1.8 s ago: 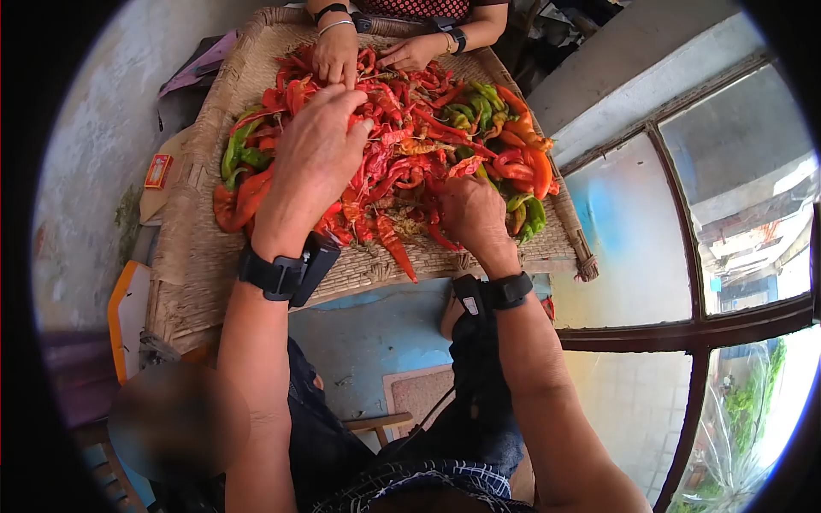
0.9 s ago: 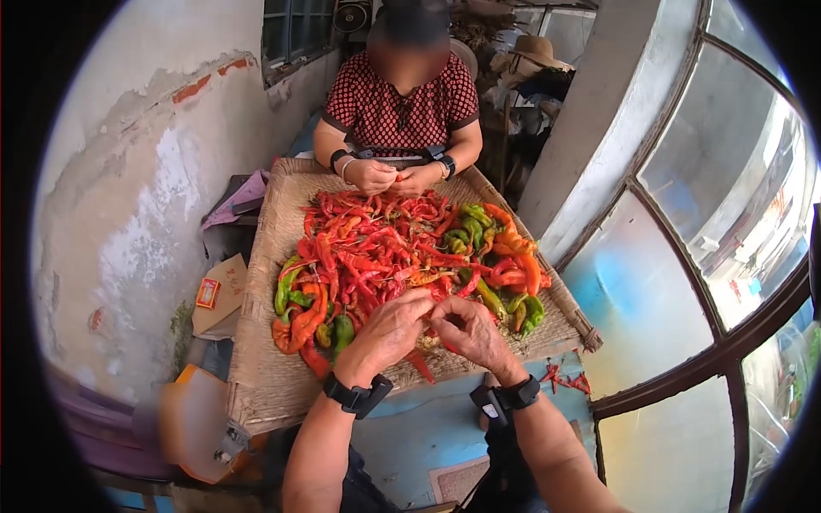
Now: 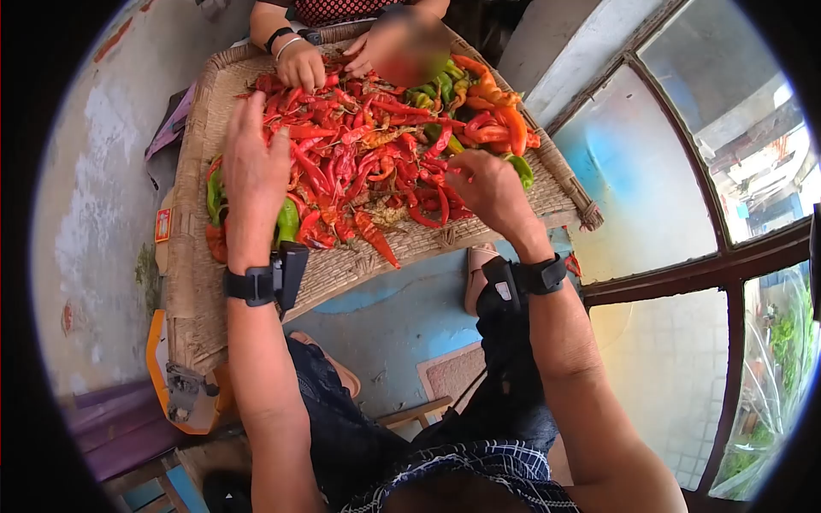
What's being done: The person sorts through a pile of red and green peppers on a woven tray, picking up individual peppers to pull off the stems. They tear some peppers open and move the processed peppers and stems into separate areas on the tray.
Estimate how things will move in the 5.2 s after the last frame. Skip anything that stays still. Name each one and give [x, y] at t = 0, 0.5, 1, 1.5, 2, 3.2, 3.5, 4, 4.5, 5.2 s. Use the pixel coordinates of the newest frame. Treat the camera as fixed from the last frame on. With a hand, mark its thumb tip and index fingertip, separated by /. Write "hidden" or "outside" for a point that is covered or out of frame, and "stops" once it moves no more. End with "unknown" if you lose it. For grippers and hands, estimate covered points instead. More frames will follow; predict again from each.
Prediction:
left hand: [280, 128]/[258, 95] [385, 172]/[389, 144] [288, 113]/[274, 91] [368, 172]/[367, 136] [301, 112]/[276, 81] [289, 112]/[273, 89] [335, 142]/[331, 122] [394, 174]/[384, 153] [293, 111]/[272, 93] [298, 116]/[273, 89]
right hand: [448, 174]/[453, 158] [432, 177]/[434, 171] [439, 159]/[426, 134] [420, 170]/[417, 164] [443, 158]/[446, 143] [443, 180]/[451, 171] [441, 171]/[449, 167] [394, 171]/[402, 167] [420, 151]/[429, 139] [435, 183]/[444, 171]

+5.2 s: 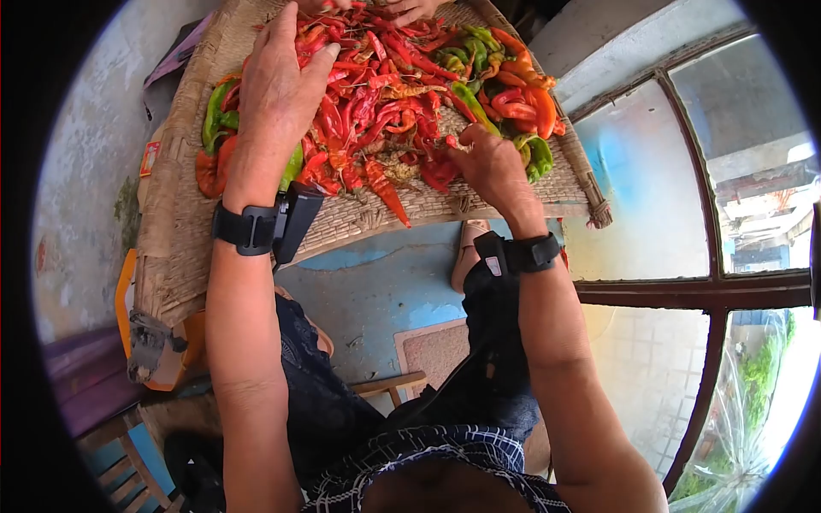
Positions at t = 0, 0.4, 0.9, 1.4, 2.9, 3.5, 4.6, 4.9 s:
left hand: [333, 43]/[310, 11] [412, 114]/[422, 83] [312, 39]/[296, 6] [382, 104]/[379, 82] [273, 88]/[265, 84] [332, 127]/[333, 88] [309, 64]/[304, 31] [373, 114]/[373, 92]
right hand: [457, 147]/[468, 137] [447, 130]/[441, 118] [461, 123]/[461, 120] [448, 145]/[449, 139] [322, 105]/[321, 79] [407, 156]/[380, 137] [406, 124]/[404, 111] [399, 115]/[397, 102]

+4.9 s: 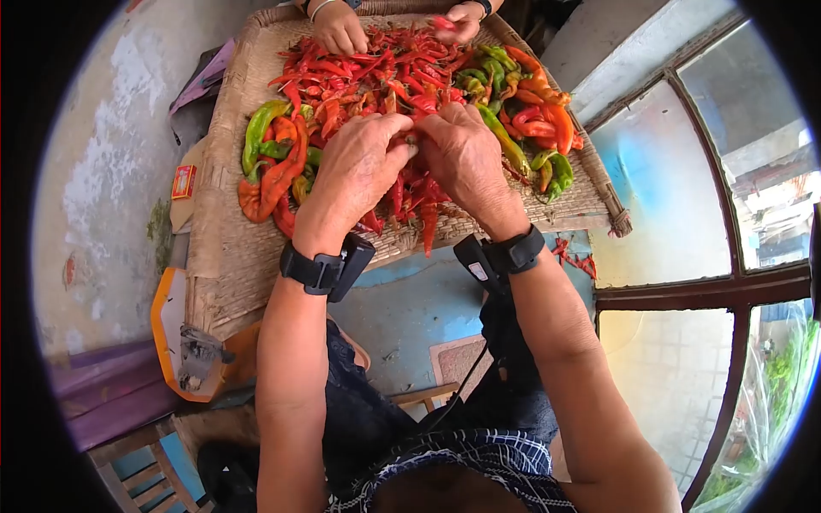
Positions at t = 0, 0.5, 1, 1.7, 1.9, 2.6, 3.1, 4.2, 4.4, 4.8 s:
slender red pepper: hidden [421, 126] [422, 91] hidden hidden hidden hidden hidden hidden hidden
left hand: [406, 144]/[403, 123] [401, 113]/[391, 104] [398, 71]/[390, 65] [415, 158]/[418, 143] [403, 151]/[406, 144] [401, 122]/[407, 109] [426, 133]/[420, 126] [339, 74]/[332, 57] [331, 96]/[330, 68] [390, 157]/[394, 144]
right hand: [429, 142]/[426, 130] [549, 118]/[569, 99] [518, 177]/[516, 161] [456, 182]/[458, 164] [461, 184]/[471, 163] [472, 141]/[475, 138] [448, 143]/[450, 130] [444, 151]/[447, 115] [419, 170]/[414, 143] [443, 143]/[437, 138]

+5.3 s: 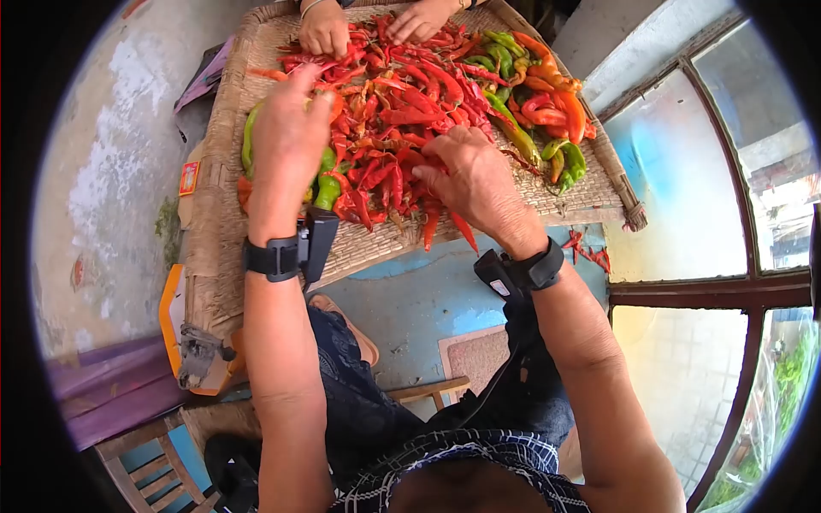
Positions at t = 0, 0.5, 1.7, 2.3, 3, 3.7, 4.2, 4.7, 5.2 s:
wrinkled orange pepper: [413, 143] [427, 136] [447, 122] [292, 59] hidden hidden hidden hidden hidden
long red pepper: hidden hidden hidden hidden [501, 106] [308, 76] hidden hidden hidden
pointed red pepper: hidden hidden hidden hidden hidden hidden hidden [468, 111] [349, 78]
left hand: [332, 95]/[320, 72] [365, 149]/[369, 139] [427, 138]/[429, 96] [317, 72]/[285, 46] [325, 62]/[309, 48] [320, 79]/[299, 56] [378, 126]/[379, 113] [418, 145]/[415, 123] [357, 95]/[343, 89]
right hand: [424, 168]/[433, 148] [458, 145]/[463, 141] [505, 107]/[482, 109] [445, 151]/[455, 138] [483, 106]/[479, 105] [403, 149]/[403, 118] [424, 142]/[416, 119] [450, 133]/[460, 136] [446, 145]/[443, 130]

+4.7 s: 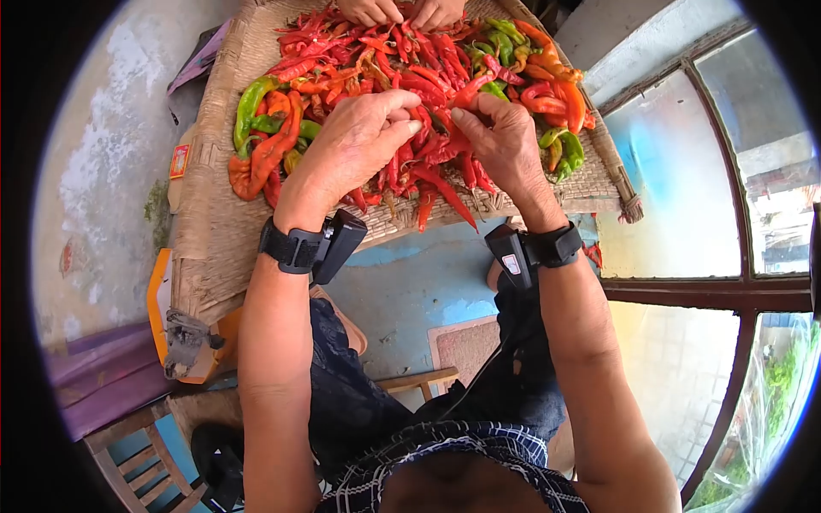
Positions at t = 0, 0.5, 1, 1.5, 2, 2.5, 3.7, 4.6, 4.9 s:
pointed red pepper: [467, 94] [347, 56] hidden hidden hidden hidden hidden hidden hidden
left hand: [415, 125]/[412, 104] [353, 73]/[340, 67] [398, 113]/[398, 81] [351, 59]/[342, 47] [424, 135]/[422, 118] [323, 66]/[314, 50] [337, 62]/[320, 34] [358, 97]/[358, 75] [383, 111]/[382, 82]
right hand: [448, 115]/[458, 119] [443, 127]/[441, 112] [455, 134]/[450, 128] [442, 152]/[453, 141] [439, 148]/[446, 142] [448, 157]/[433, 138] [455, 119]/[443, 125] [427, 129]/[415, 115] [457, 115]/[462, 108]

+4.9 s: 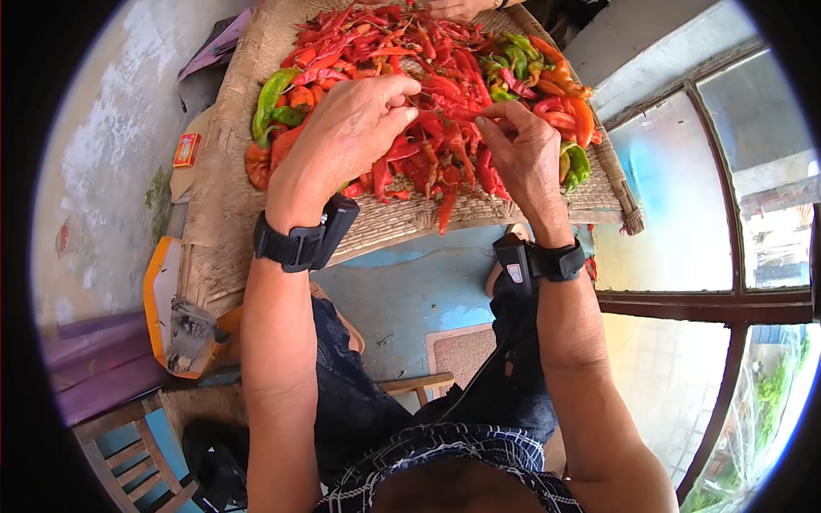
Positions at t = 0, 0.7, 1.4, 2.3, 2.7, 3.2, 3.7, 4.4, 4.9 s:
small orange-red pepper: hidden hidden hidden [463, 134] [456, 112] hidden hidden hidden hidden
left hand: [413, 112]/[413, 85] [371, 64]/[361, 34] [338, 48]/[319, 27] [366, 62]/[361, 48] [437, 108]/[441, 91] [330, 65]/[320, 33] [409, 119]/[419, 85] [337, 67]/[316, 43] [409, 125]/[404, 104]
right hand: [480, 123]/[484, 117] [455, 143]/[461, 128] [418, 140]/[422, 111] [475, 156]/[475, 136] [473, 132]/[473, 113] [410, 154]/[387, 132] [439, 125]/[438, 115] [406, 146]/[396, 118] [441, 144]/[437, 126]

